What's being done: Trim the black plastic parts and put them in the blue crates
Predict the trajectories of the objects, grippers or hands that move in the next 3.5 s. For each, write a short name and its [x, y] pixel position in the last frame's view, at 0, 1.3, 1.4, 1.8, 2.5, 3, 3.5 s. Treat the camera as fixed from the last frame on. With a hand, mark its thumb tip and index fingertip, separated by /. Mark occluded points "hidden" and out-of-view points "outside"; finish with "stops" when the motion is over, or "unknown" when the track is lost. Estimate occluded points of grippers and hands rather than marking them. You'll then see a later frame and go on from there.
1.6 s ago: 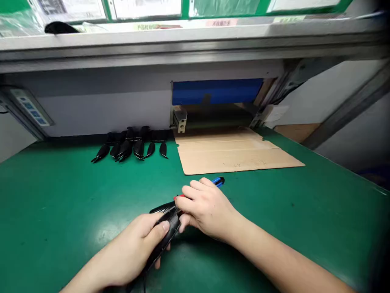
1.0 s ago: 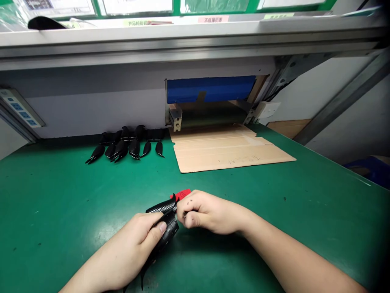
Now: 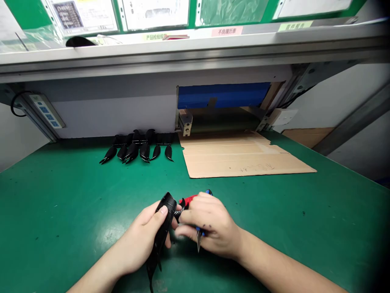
blue utility knife: [200, 230] [197, 212] [201, 208] [195, 211] [189, 236] [201, 218] [231, 187]
pair of long black plastic shells: [161, 230] [173, 233] [174, 233] [174, 230] [158, 232] [163, 220] [163, 221]
left hand: [168, 203]/[177, 216] [177, 223]/[181, 238] [176, 222]/[179, 238] [176, 222]/[176, 238] [164, 201]/[174, 200] [165, 202]/[177, 205] [164, 205]/[172, 199]
right hand: [179, 229]/[180, 221] [193, 221]/[193, 226] [193, 217]/[192, 218] [183, 215]/[187, 223] [174, 235]/[163, 222] [190, 212]/[190, 214] [183, 215]/[193, 199]

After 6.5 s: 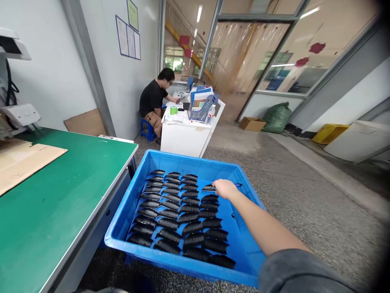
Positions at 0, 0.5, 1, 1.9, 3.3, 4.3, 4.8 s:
right hand: [215, 192]/[216, 189] [198, 182]/[200, 182] outside unknown

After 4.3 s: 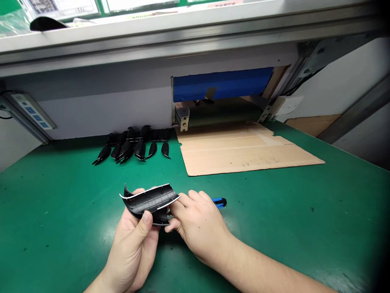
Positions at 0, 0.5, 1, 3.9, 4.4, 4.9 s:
blue utility knife: [217, 203] [215, 204] [211, 207] hidden hidden [259, 197]
pair of short black plastic shells: [151, 203] [153, 203] [156, 199] outside outside hidden
left hand: [149, 205]/[148, 190] [150, 206]/[148, 188] [153, 200]/[153, 184] outside outside [105, 215]/[110, 201]
right hand: [161, 219]/[174, 212] [166, 227]/[184, 231] [179, 209]/[183, 199] unknown

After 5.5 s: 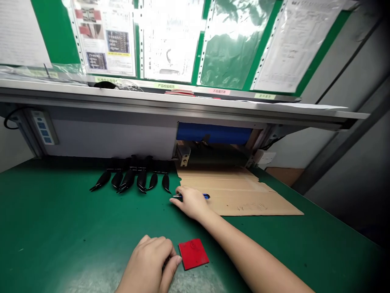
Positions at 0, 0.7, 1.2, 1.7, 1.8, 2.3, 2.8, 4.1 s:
blue utility knife: [198, 197] [214, 241] [221, 234] stops
red and grey sanding pad: [193, 254] [193, 254] [192, 255] [201, 235] [199, 234] [202, 235] [204, 234] [186, 250]
black plastic sprue with molded parts: [160, 177] [146, 214] [134, 231] [147, 253] [149, 254] stops
left hand: [179, 255]/[175, 264] [132, 208]/[136, 215] [149, 219]/[163, 216] [163, 237]/[177, 239] [165, 240]/[178, 243] [170, 244]/[179, 262] [166, 243]/[180, 247] [171, 252]/[166, 291]
right hand: [174, 198]/[179, 196] [192, 261]/[183, 257] [194, 270]/[189, 247] [210, 219]/[197, 213] [208, 221]/[196, 214] [211, 223]/[199, 212] [211, 230]/[200, 219] [196, 262]/[186, 255]

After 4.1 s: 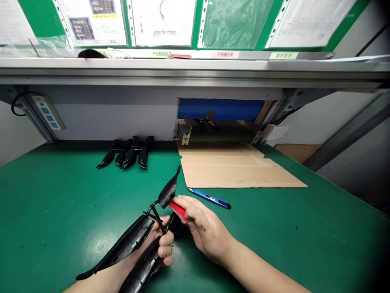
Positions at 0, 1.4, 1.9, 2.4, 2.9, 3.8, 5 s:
red and grey sanding pad: [179, 211] [168, 215] [185, 214] [183, 199] [189, 204] [185, 232] [185, 232]
black plastic sprue with molded parts: [154, 218] [153, 219] [159, 221] [161, 223] [162, 226] [181, 252] [177, 206]
left hand: [168, 213]/[161, 239] [169, 218]/[163, 235] [169, 211]/[172, 218] [170, 211]/[172, 222] [171, 212]/[174, 220] [180, 240]/[177, 205] [169, 210]/[171, 220]
right hand: [187, 219]/[178, 213] [187, 233]/[169, 223] [197, 201]/[188, 199] [195, 206]/[186, 199] [195, 205]/[188, 208] [182, 253]/[184, 225] [184, 213]/[186, 197]

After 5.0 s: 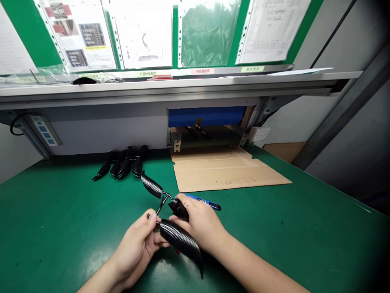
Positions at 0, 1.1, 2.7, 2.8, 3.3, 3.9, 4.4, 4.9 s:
blue utility knife: [204, 201] [204, 201] [204, 201] [204, 201] [193, 194] [184, 212] [206, 200] [208, 204]
black plastic sprue with molded parts: [166, 210] [164, 223] hidden hidden hidden hidden hidden hidden
pair of long black plastic shells: hidden [131, 253] [168, 215] [160, 225] [158, 233] [158, 238] [160, 242] [160, 245]
left hand: [157, 214]/[160, 223] [152, 209]/[151, 221] [157, 217]/[159, 201] [162, 225]/[168, 210] [158, 215]/[165, 214] [161, 223]/[171, 232] [166, 231]/[170, 245] [165, 235]/[167, 249]
right hand: [174, 217]/[175, 201] [192, 219]/[189, 219] [162, 228]/[160, 202] [158, 234]/[155, 206] [196, 196]/[197, 195] [184, 210]/[177, 210] [171, 233]/[179, 219] [169, 232]/[182, 226]

